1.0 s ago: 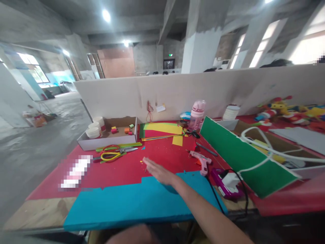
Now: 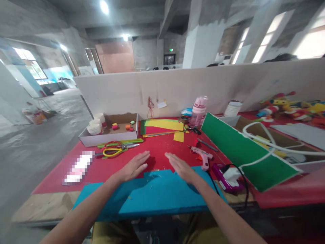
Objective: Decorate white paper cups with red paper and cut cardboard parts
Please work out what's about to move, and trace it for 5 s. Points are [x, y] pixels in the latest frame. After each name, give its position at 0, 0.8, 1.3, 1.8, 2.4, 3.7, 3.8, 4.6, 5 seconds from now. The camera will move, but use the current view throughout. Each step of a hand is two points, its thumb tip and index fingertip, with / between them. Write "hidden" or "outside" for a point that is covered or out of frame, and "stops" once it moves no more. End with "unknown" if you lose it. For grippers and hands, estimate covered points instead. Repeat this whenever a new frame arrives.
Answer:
left hand: [148, 168]/[152, 156] [157, 230]/[162, 190] [144, 232]/[145, 194] [159, 208]/[161, 184] [158, 239]/[163, 204] [148, 151]/[153, 143] [154, 154]/[161, 147] [153, 149]/[159, 143] [152, 152]/[158, 150]
right hand: [167, 162]/[162, 156] [161, 210]/[157, 188] [158, 220]/[156, 190] [161, 217]/[159, 190] [165, 238]/[157, 208] [164, 140]/[161, 137] [167, 138]/[165, 135] [159, 147]/[153, 141] [184, 154]/[184, 154]

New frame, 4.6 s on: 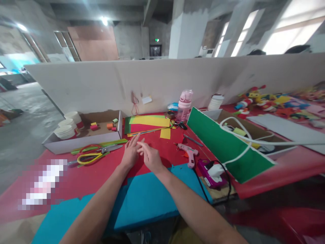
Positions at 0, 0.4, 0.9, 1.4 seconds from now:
left hand: [138, 150]/[144, 143] [137, 153]/[143, 150] stops
right hand: [143, 150]/[135, 143] [170, 153]/[170, 152] [160, 240]/outside [151, 138]/[146, 137]

